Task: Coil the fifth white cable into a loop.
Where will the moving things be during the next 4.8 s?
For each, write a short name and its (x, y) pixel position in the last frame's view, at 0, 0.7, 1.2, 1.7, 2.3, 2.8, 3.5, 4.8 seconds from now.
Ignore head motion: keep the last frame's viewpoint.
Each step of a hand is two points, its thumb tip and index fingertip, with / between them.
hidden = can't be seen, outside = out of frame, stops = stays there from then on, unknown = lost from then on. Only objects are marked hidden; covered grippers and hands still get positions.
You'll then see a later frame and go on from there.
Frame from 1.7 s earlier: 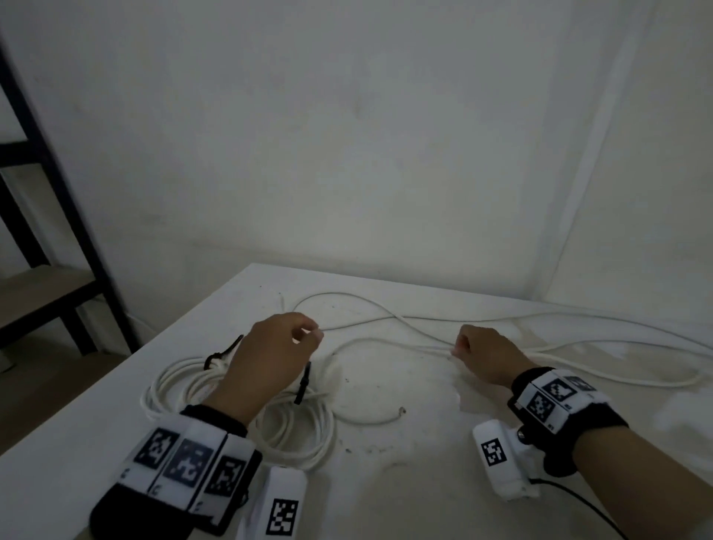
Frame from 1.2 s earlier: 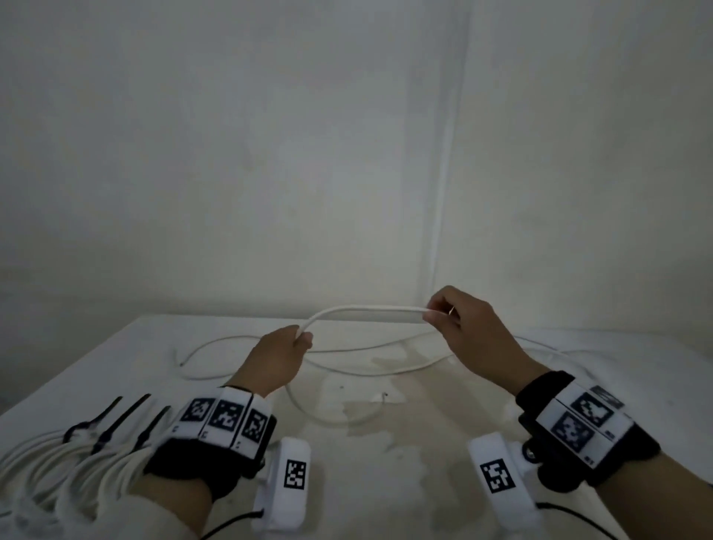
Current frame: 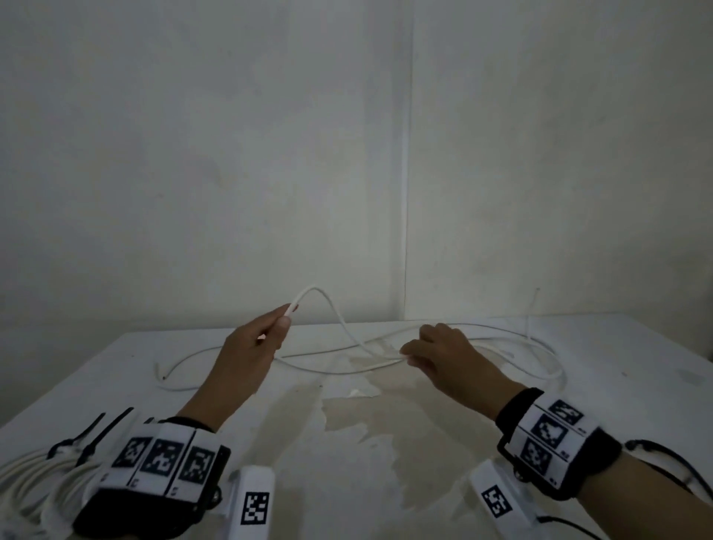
white cable: (362, 345) (376, 425) (378, 419) (375, 397) (378, 386) (386, 386) (364, 392) (375, 386)
left hand: (284, 313)/(296, 297) (353, 340)/(375, 367) (354, 341)/(359, 350) (357, 330)/(364, 335) (332, 348)/(349, 340) (360, 358)/(358, 347) (343, 341)/(339, 345) (344, 333)/(357, 353)
right hand: (410, 365)/(408, 364) (369, 341)/(366, 351) (384, 330)/(380, 347) (383, 323)/(379, 334) (389, 321)/(387, 329) (389, 325)/(388, 331) (381, 336)/(382, 344) (397, 323)/(394, 332)

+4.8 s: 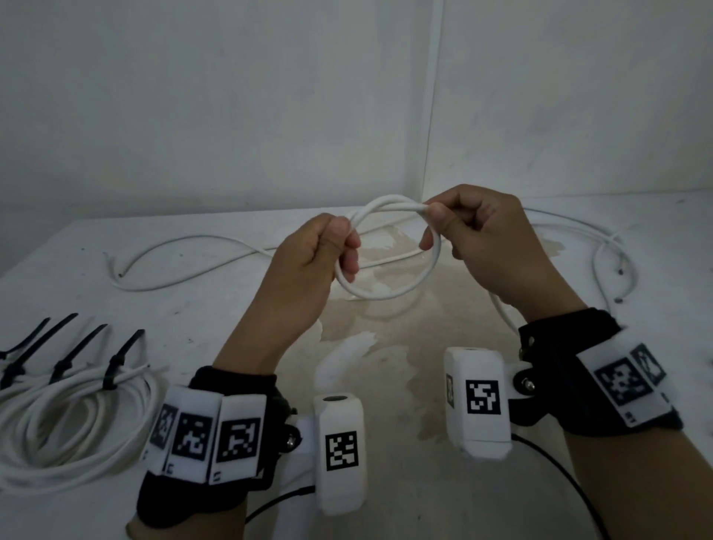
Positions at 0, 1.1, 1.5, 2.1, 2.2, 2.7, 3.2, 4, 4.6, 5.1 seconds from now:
white cable: (388, 295) (394, 291) (379, 234) (321, 180) (322, 181) (366, 213) (403, 300) (327, 221) (290, 204) (379, 224)
left hand: (340, 217)/(361, 249) (348, 223)/(371, 254) (296, 203)/(321, 228) (205, 166)/(239, 191) (213, 165)/(248, 193) (333, 220)/(355, 257) (353, 231)/(377, 277) (230, 190)/(246, 220) (198, 173)/(213, 197) (343, 220)/(357, 265)
right hand: (424, 202)/(420, 216) (437, 198)/(436, 209) (440, 223)/(436, 223) (422, 270)/(416, 264) (411, 269)/(404, 270) (347, 282)/(346, 287) (381, 233)/(388, 223) (420, 210)/(400, 198) (367, 319)/(354, 299) (328, 333)/(343, 315)

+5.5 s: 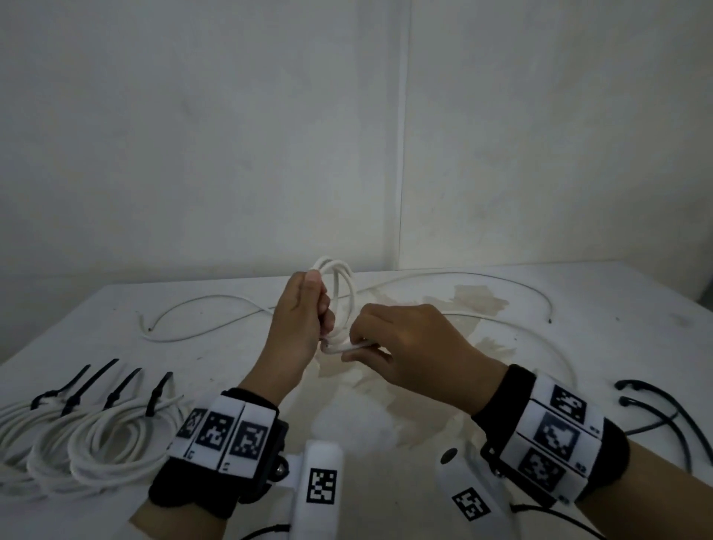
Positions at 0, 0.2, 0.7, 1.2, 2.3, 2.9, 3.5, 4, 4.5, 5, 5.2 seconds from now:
white cable: (345, 292) (356, 325) (374, 352) (380, 345) (366, 339) (376, 328) (389, 373) (390, 347) (397, 360) (441, 367) (485, 378)
left hand: (316, 271)/(325, 297) (348, 288)/(354, 318) (347, 288)/(358, 334) (352, 283)/(363, 331) (333, 281)/(345, 321) (339, 276)/(359, 318) (373, 286)/(378, 336) (358, 291)/(369, 334) (376, 297)/(379, 333) (412, 306)/(432, 341) (455, 314)/(470, 355)
right hand: (343, 350)/(359, 342) (347, 326)/(355, 315) (376, 290)/(379, 318) (382, 281)/(390, 310) (374, 310)/(369, 307) (398, 272)/(378, 297) (380, 294)/(391, 328) (398, 286)/(399, 316) (408, 310)/(383, 302) (451, 313)/(429, 314) (490, 324)/(466, 320)

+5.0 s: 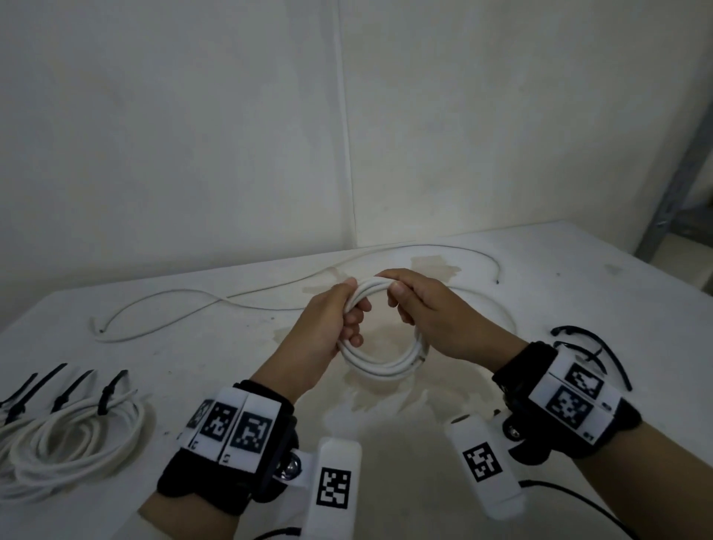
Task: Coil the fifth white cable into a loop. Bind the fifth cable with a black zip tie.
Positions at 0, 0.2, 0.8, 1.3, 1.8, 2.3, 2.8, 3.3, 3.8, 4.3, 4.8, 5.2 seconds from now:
white cable: (382, 331) (422, 336) (472, 337) (456, 331) (421, 331) (402, 327) (357, 331) (336, 331) (347, 342) (351, 347) (347, 337) (350, 339)
black zip tie: (588, 354) (588, 354) (610, 368) (594, 352) (561, 334) (482, 319) (370, 318) (326, 314) (337, 306) (337, 305) (327, 287) (331, 292)
black zip tie: (597, 352) (597, 352) (597, 352) (566, 347) (479, 335) stops
left hand: (352, 277)/(371, 307) (392, 279)/(407, 316) (441, 284)/(454, 317) (423, 281)/(437, 313) (390, 282)/(403, 313) (367, 277)/(383, 310) (335, 281)/(345, 269) (310, 283)/(326, 282) (323, 282)/(339, 292) (324, 286)/(341, 293) (316, 278)/(336, 282) (320, 282)/(340, 284)
right hand: (388, 279)/(368, 282) (425, 286)/(403, 285) (590, 344)/(596, 345) (585, 350)/(584, 344) (556, 337)/(557, 321) (462, 300)/(446, 289) (371, 313)/(388, 296) (336, 344)/(321, 331) (343, 309)/(353, 328) (342, 304)/(349, 324) (338, 296)/(346, 312) (342, 301)/(350, 317)

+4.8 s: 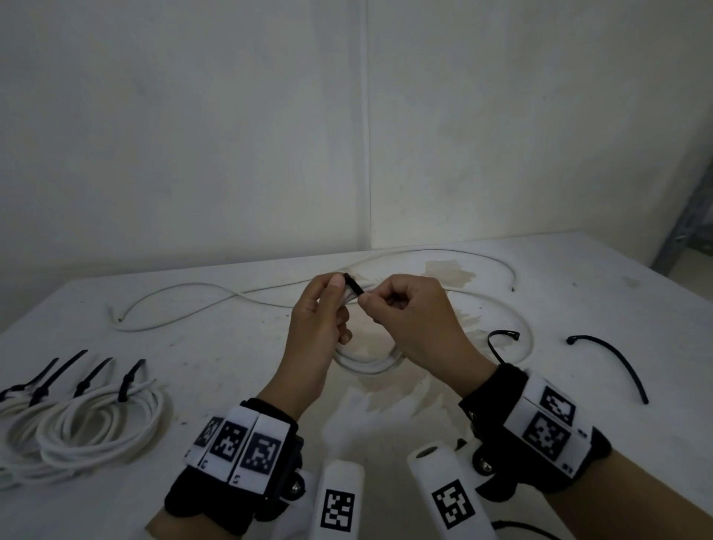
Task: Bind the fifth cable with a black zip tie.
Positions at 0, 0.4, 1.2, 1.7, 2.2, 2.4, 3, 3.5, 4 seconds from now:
white cable: (368, 336) (371, 339) (372, 343) (365, 341) (369, 348) (377, 355) (382, 361) (387, 371) (352, 356)
black zip tie: (354, 286) (357, 291) (360, 294) (353, 288) (364, 297) (377, 306) (388, 281) (400, 280) (353, 265)
left hand: (339, 277)/(359, 282) (343, 281)/(362, 284) (348, 287)/(363, 288) (342, 283)/(358, 284) (355, 293)/(368, 292) (365, 296)/(382, 302) (380, 298)/(387, 309) (396, 305)/(392, 325) (340, 271)/(346, 299)
right hand: (360, 296)/(369, 311) (364, 300)/(372, 316) (363, 299)/(372, 316) (357, 303)/(361, 307) (373, 270)/(371, 281) (367, 281)/(361, 291) (374, 274)/(381, 279) (387, 262)/(397, 271) (352, 265)/(339, 300)

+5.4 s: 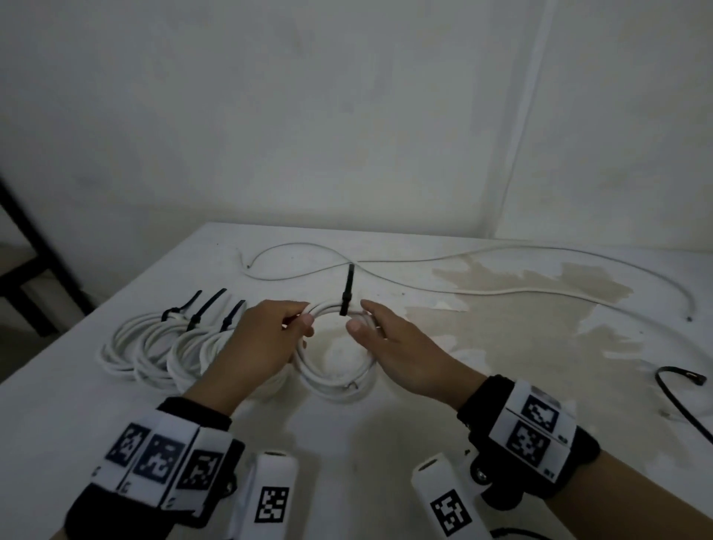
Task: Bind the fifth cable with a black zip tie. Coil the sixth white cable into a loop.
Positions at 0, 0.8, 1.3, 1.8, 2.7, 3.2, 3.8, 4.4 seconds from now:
white cable: (336, 347) (287, 342) stops
black zip tie: (348, 291) (308, 308) stops
white cable: (490, 293) (490, 293) (392, 294) (426, 250) (508, 188) (496, 219) (511, 248) (478, 294)
left hand: (309, 310)/(317, 321) (291, 304)/(280, 298) (369, 256)/(366, 249) (407, 251)/(404, 253) (355, 218)/(345, 232) (360, 232)/(371, 239) (364, 249)/(376, 268) (441, 252)/(468, 262)
right hand: (348, 316)/(354, 296) (401, 309)/(410, 296) (408, 296)/(404, 288) (438, 245)/(437, 250) (625, 178)/(615, 192) (567, 237)/(561, 236) (561, 257)/(545, 250) (487, 308)/(482, 307)

